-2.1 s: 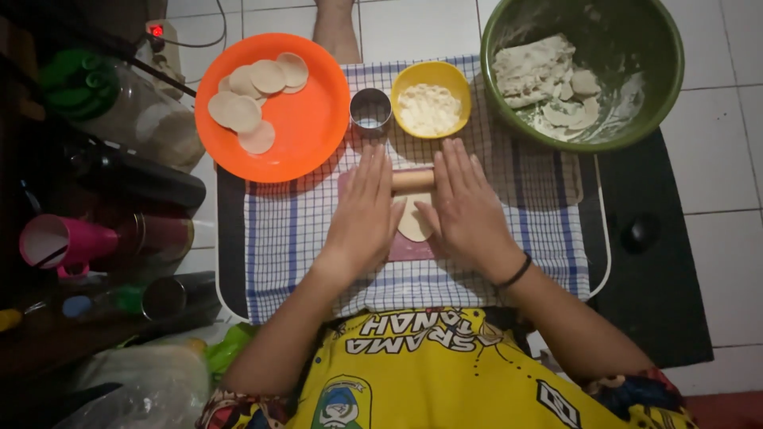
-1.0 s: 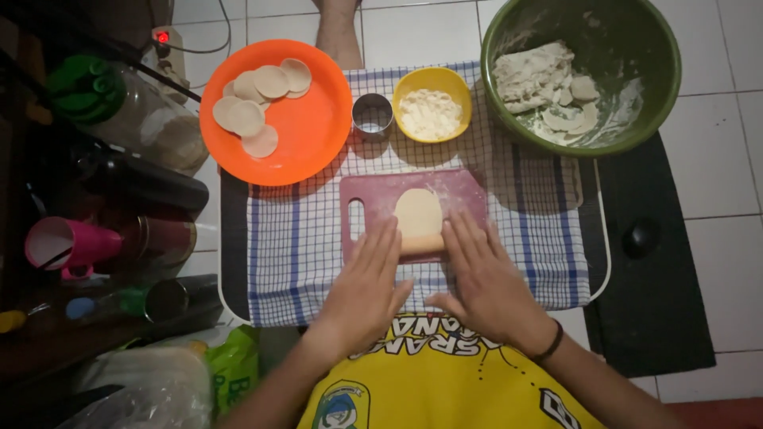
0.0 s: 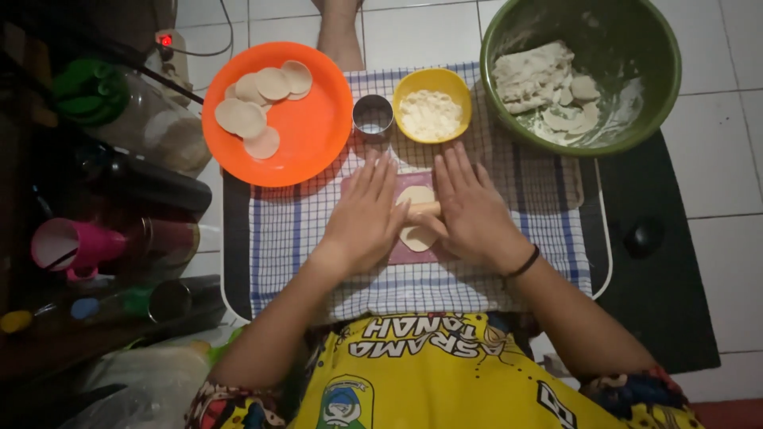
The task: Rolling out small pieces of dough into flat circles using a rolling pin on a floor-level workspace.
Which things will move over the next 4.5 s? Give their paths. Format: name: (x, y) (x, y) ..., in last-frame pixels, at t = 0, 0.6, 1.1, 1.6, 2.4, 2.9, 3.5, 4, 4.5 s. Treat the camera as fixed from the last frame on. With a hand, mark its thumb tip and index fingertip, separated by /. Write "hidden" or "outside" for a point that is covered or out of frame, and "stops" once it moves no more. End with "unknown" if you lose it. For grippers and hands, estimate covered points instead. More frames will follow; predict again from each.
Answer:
small wooden rolling pin: (420, 210) (417, 213) (419, 237) (419, 244) (416, 237) (402, 260) (469, 232) (433, 208) (424, 213)
flattened piece of dough: (417, 218) (417, 218) (417, 218) (417, 218) (417, 218) (426, 214) (454, 193) (421, 201) (421, 201)
left hand: (409, 203)/(394, 164) (406, 200)/(391, 162) (411, 253)/(396, 212) (411, 265)/(394, 223) (411, 205)/(413, 183) (424, 212)/(418, 188) (453, 225)/(452, 211) (376, 197)/(376, 189) (406, 249)/(392, 202)
right hand: (415, 223)/(440, 160) (419, 222)/(435, 165) (417, 271)/(439, 205) (421, 283)/(445, 220) (427, 250)/(433, 227) (430, 260)/(427, 235) (483, 233)/(486, 218) (460, 218)/(466, 199) (435, 239)/(455, 190)

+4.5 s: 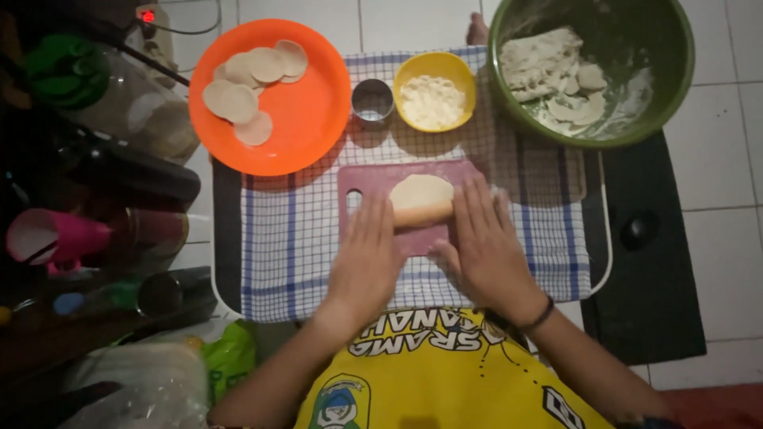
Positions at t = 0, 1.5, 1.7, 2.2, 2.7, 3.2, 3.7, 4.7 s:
small wooden rolling pin: (422, 213) (436, 234) (422, 217) (426, 230) (428, 233) (423, 209) (426, 236) (430, 196)
left hand: (404, 250)/(389, 202) (417, 270)/(402, 226) (415, 234)/(390, 184) (425, 260)/(400, 209) (420, 262)/(402, 212) (416, 209)/(386, 167) (410, 261)/(406, 225) (418, 230)/(409, 186)
right hand: (434, 240)/(455, 190) (426, 271)/(453, 218) (412, 240)/(444, 183) (422, 281)/(449, 213) (422, 282)/(451, 213) (413, 221)/(441, 163) (462, 246)/(446, 213) (430, 234)/(459, 175)

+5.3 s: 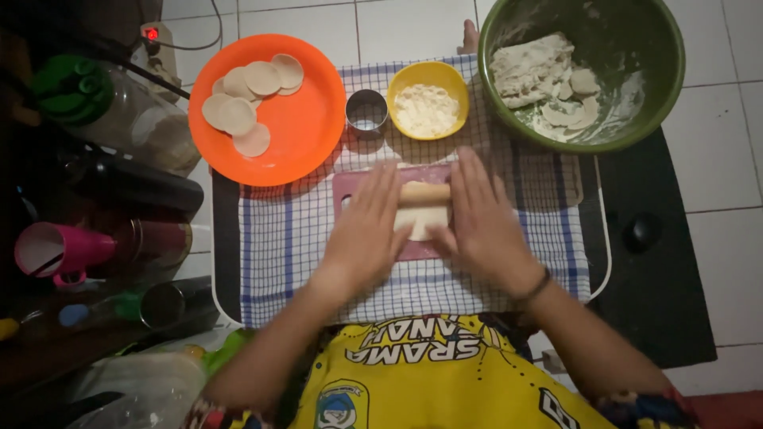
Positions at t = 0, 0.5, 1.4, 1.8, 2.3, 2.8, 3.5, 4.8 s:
small wooden rolling pin: (423, 193) (418, 185) (416, 219) (417, 187) (425, 229) (424, 239) (422, 246) (420, 245)
left hand: (414, 223)/(399, 172) (412, 206)/(393, 156) (418, 278)/(398, 221) (414, 207)/(388, 157) (420, 266)/(396, 210) (411, 278)/(398, 231) (414, 299)/(394, 244) (412, 290)/(394, 235)
right hand: (425, 226)/(452, 162) (424, 206)/(449, 150) (432, 280)/(454, 216) (423, 204)/(449, 146) (431, 267)/(454, 198) (426, 291)/(452, 224) (432, 306)/(453, 238) (427, 307)/(447, 234)

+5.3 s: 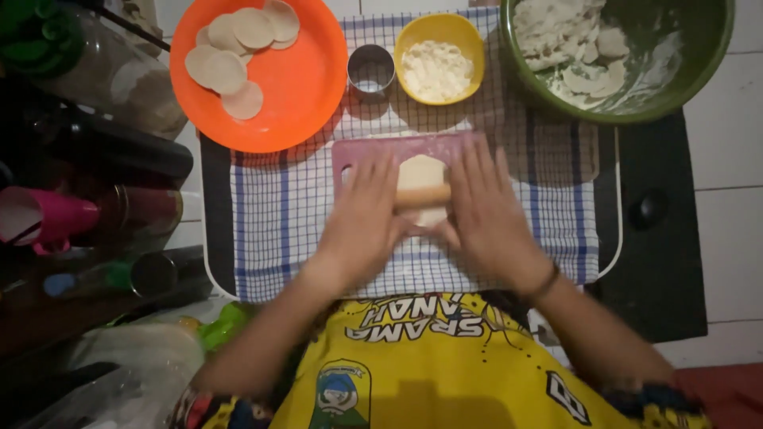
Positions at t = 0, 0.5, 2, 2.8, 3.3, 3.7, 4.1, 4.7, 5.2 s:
small wooden rolling pin: (423, 195) (422, 191) (426, 198) (428, 212) (425, 201) (422, 226) (422, 223) (424, 225) (425, 197)
left hand: (418, 219)/(396, 159) (424, 197)/(396, 143) (439, 207)/(407, 143) (425, 227)/(401, 173) (415, 196)/(381, 147) (420, 248)/(391, 194) (420, 233)/(389, 181) (415, 233)/(395, 188) (413, 180)/(389, 139)
right hand: (426, 222)/(451, 150) (419, 205)/(447, 133) (424, 213)/(449, 144) (419, 248)/(447, 170) (415, 211)/(436, 150) (417, 270)/(443, 200) (419, 267)/(443, 194) (419, 270)/(441, 198) (418, 211)/(437, 149)

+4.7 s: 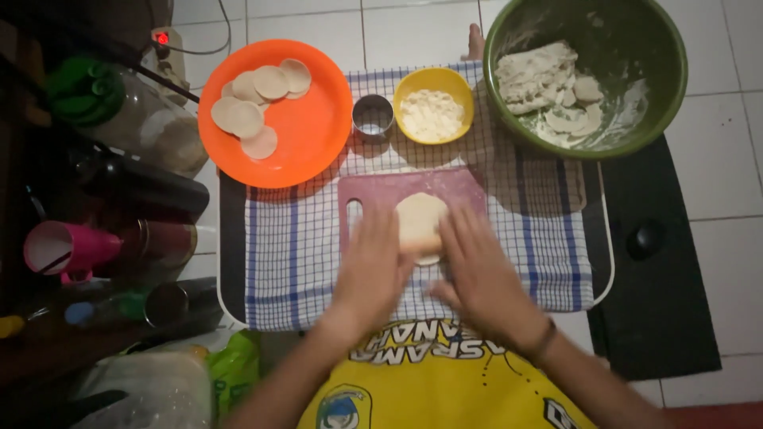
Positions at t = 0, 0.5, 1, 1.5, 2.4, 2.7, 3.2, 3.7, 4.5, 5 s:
small wooden rolling pin: (422, 244) (422, 218) (425, 225) (435, 237) (427, 215) (427, 212) (457, 237) (485, 207) (485, 203) (430, 221)
flattened piece of dough: (422, 229) (422, 229) (422, 229) (422, 229) (422, 229) (422, 229) (422, 229) (435, 231) (422, 197) (422, 219)
left hand: (413, 252)/(394, 211) (410, 202)/(387, 166) (419, 251)/(400, 205) (426, 277)/(402, 229) (418, 223)/(395, 175) (416, 212)/(409, 187) (411, 197)/(408, 185) (433, 210)/(424, 195) (425, 224)/(418, 224) (393, 230)/(395, 210)
right hand: (419, 288)/(437, 218) (416, 232)/(431, 174) (427, 269)/(442, 204) (427, 311)/(448, 237) (424, 245)/(440, 181) (433, 223)/(429, 195) (483, 241)/(483, 221) (497, 226)/(502, 209) (495, 224)/(502, 206) (451, 233)/(453, 214)

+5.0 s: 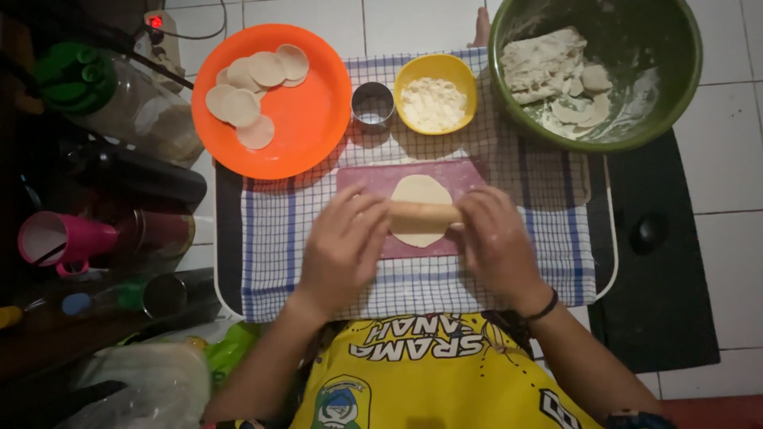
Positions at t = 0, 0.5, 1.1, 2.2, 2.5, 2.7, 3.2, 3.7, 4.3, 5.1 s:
small wooden rolling pin: (427, 212) (421, 202) (426, 206) (424, 230) (423, 197) (425, 202) (423, 197) (424, 211) (427, 216) (425, 210)
left hand: (389, 221)/(391, 201) (414, 220)/(395, 173) (416, 232)/(399, 184) (417, 293)/(400, 235) (416, 211)/(393, 165) (422, 222)/(394, 170) (421, 203)/(397, 160) (411, 228)/(405, 191) (423, 234)/(429, 174) (409, 235)/(402, 189)
right hand: (448, 224)/(450, 205) (423, 221)/(449, 167) (428, 235)/(452, 171) (429, 299)/(451, 224) (427, 220)/(447, 155) (425, 234)/(451, 164) (427, 211)/(450, 154) (452, 219)/(446, 202) (451, 226)/(446, 209) (453, 235)/(452, 202)

